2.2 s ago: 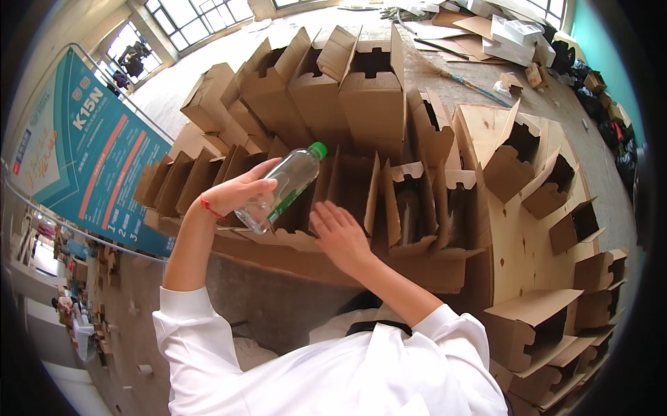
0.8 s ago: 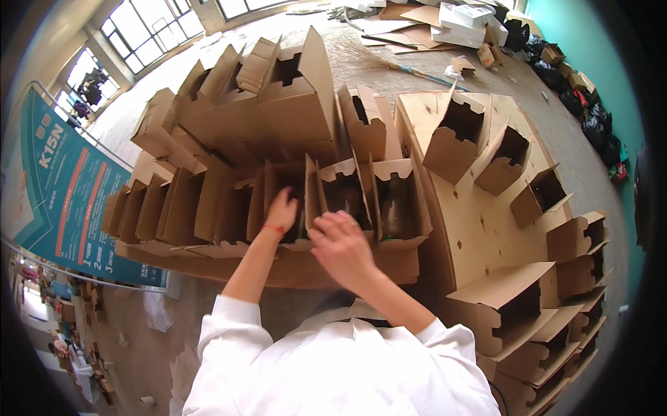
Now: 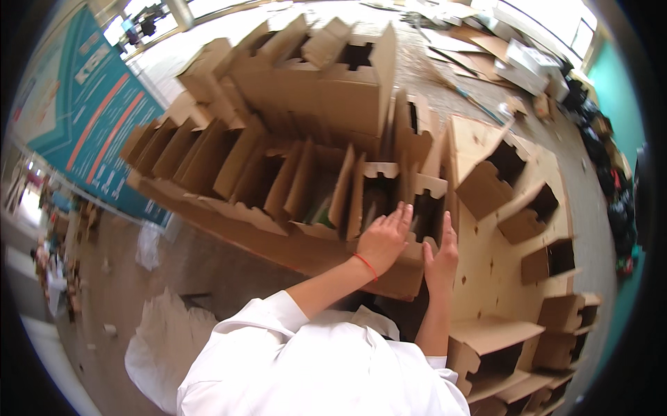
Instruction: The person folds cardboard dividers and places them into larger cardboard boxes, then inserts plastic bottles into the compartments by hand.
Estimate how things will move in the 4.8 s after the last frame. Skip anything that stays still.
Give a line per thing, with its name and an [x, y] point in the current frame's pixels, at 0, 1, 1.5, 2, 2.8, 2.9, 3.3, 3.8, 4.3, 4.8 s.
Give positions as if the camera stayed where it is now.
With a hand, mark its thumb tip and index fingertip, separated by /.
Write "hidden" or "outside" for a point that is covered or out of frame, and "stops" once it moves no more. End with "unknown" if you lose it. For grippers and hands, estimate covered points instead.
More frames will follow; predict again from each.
clear plastic bottle with green cap: hidden [215, 175] [264, 186] [219, 163] [262, 192] [271, 190] [260, 196] [266, 198] [274, 202] hidden
left hand: [404, 244]/[407, 204] [210, 190]/[214, 187] [264, 193]/[264, 179] [231, 165]/[226, 133] [284, 196]/[281, 168] [293, 189]/[285, 161] [273, 188]/[285, 147] [297, 194]/[299, 185] [283, 170]/[286, 150] [289, 179]/[288, 156]
right hand: [426, 245]/[449, 213] [239, 216]/[232, 193] [239, 215]/[237, 206] [237, 212]/[236, 201] [249, 231]/[249, 216] [249, 233]/[248, 219] [257, 230]/[257, 216] [267, 233]/[264, 222] [280, 225]/[277, 216] [271, 225]/[270, 211]

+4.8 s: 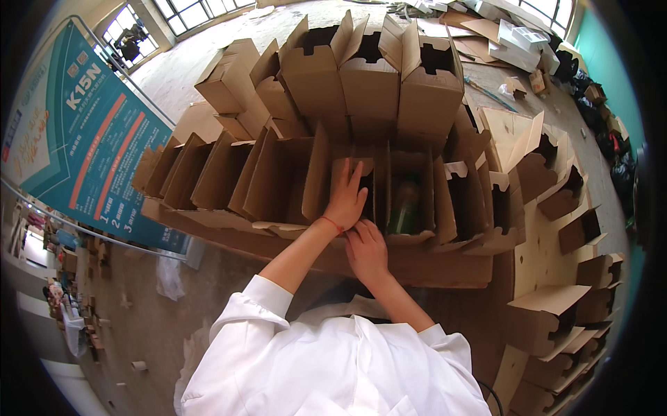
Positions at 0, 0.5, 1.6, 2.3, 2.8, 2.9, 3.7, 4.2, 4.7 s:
clear plastic bottle with green cap: hidden hidden hidden hidden hidden hidden hidden [227, 183] [260, 189]
left hand: [364, 190]/[357, 165] [358, 219]/[355, 193] [393, 223]/[381, 188] [420, 174]/[405, 148] [410, 196]/[407, 168] [404, 197]/[404, 169] [377, 232]/[369, 220] [225, 203]/[227, 199] [251, 181]/[253, 179]
right hand: [352, 241]/[351, 227] [352, 243]/[349, 231] [426, 227]/[435, 207] [414, 227]/[418, 201] [391, 238]/[402, 207] [391, 238]/[401, 209] [381, 239]/[378, 220] [286, 234]/[270, 216] [240, 223]/[238, 210]

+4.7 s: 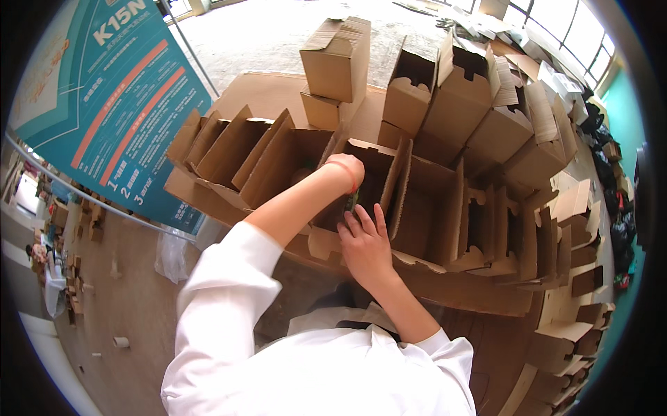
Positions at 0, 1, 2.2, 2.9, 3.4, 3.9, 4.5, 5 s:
clear plastic bottle with green cap: [352, 198] [382, 173] [417, 211] stops
left hand: [344, 186]/[344, 183] [409, 183]/[406, 124] [440, 174]/[442, 154] [421, 225]/[413, 182] [408, 265]/[413, 230] [382, 254]/[388, 239] [294, 199]/[287, 196] [305, 193]/[294, 184]
right hand: [346, 241]/[343, 224] [392, 257]/[397, 238] [423, 268]/[429, 250] [401, 257]/[420, 227] [404, 262]/[419, 232] [399, 258]/[408, 230] [328, 242]/[321, 214] [331, 239]/[330, 224]

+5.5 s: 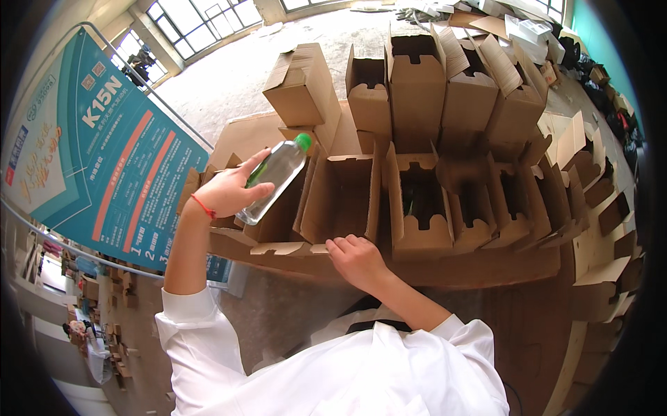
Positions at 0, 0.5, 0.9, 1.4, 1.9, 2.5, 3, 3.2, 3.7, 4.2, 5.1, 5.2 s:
clear plastic bottle with green cap: [275, 178] [331, 218] [360, 221] [354, 207] [354, 207] [354, 207] [354, 207] hidden hidden hidden hidden hidden
clear plastic bottle with green cap: hidden hidden hidden hidden [252, 212] [252, 212] [252, 212] [252, 212] [252, 212] [257, 208] [266, 197] [278, 207]
brown cardboard box with flaps: [340, 201] [339, 197] [344, 197] [351, 202] [349, 198] [357, 196] stops
left hand: [277, 190]/[270, 152] [353, 214]/[338, 187] [357, 212]/[352, 202] [345, 247]/[311, 217] [351, 252]/[349, 227] [355, 245]/[351, 216] [308, 260]/[306, 247] [229, 225]/[231, 223] [265, 260]/[259, 239] [285, 213]/[286, 203] [282, 198]/[280, 166] [299, 205]/[294, 178]
right hand: [338, 255]/[332, 242] [343, 261]/[335, 244] [357, 275]/[352, 263] [353, 258]/[350, 239] [361, 233]/[370, 208] [366, 246]/[361, 223] [363, 241]/[365, 214] [344, 251]/[344, 227] [257, 252]/[247, 237] [257, 248]/[256, 245] [258, 250]/[254, 233] [261, 256]/[256, 237]

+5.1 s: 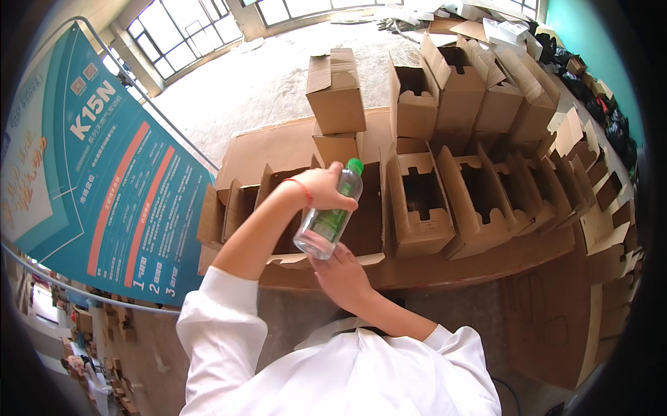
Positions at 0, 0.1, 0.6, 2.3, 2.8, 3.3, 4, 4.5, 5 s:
clear plastic bottle with green cap: [329, 210] [336, 220] [356, 228] hidden [359, 222] stops
clear plastic bottle with green cap: [252, 222] [252, 222] [252, 222] [252, 222] [252, 222] [266, 218] [254, 215] [240, 211] [309, 224]
brown cardboard box with flaps: [357, 220] [357, 220] [357, 220] [356, 205] [361, 213] stops
brown cardboard box with flaps: [279, 203] [279, 203] [279, 203] [279, 203] [279, 203] [279, 203] [279, 203] [279, 203] [301, 212]
brown cardboard box with flaps: [240, 211] [240, 211] [240, 211] [240, 211] [240, 211] [240, 211] [251, 212] [246, 169] [246, 169]
left hand: [352, 209]/[335, 175] [364, 216]/[345, 188] [366, 226]/[355, 217] [354, 219]/[349, 197] [275, 239]/[273, 225] [272, 227]/[267, 228] [274, 220]/[266, 213] [257, 205]/[253, 169] [324, 211]/[307, 192]
right hand: [321, 271]/[314, 252] [325, 277]/[317, 256] [349, 273]/[344, 259] [361, 252]/[357, 238] [315, 259]/[305, 244] [280, 277]/[266, 261] [279, 258]/[251, 242] [277, 259]/[263, 244] [294, 268]/[290, 254]

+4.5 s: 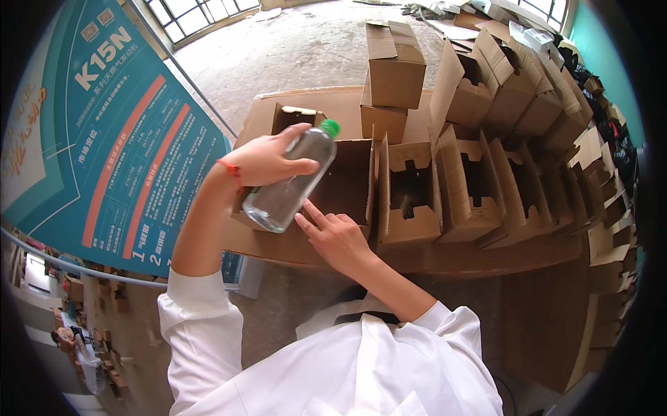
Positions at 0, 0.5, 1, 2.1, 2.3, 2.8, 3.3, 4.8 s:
clear plastic bottle with green cap: [291, 177] [345, 199] [340, 201] hidden hidden hidden hidden hidden
brown cardboard box with flaps: [342, 187] [342, 185] [329, 187] [345, 207] [344, 211] [348, 207] [350, 198] [348, 198]
left hand: [316, 170]/[306, 130] [363, 186]/[343, 164] [348, 199]/[340, 195] [355, 187]/[360, 161] [371, 203]/[370, 175] [358, 218]/[356, 187] [330, 230]/[331, 207] [263, 204]/[254, 203]
right hand: [319, 235]/[306, 217] [338, 246]/[337, 231] [340, 244]/[336, 232] [346, 242]/[345, 217] [339, 258]/[345, 224] [336, 270]/[345, 231] [344, 253]/[338, 232] [341, 255]/[335, 232]

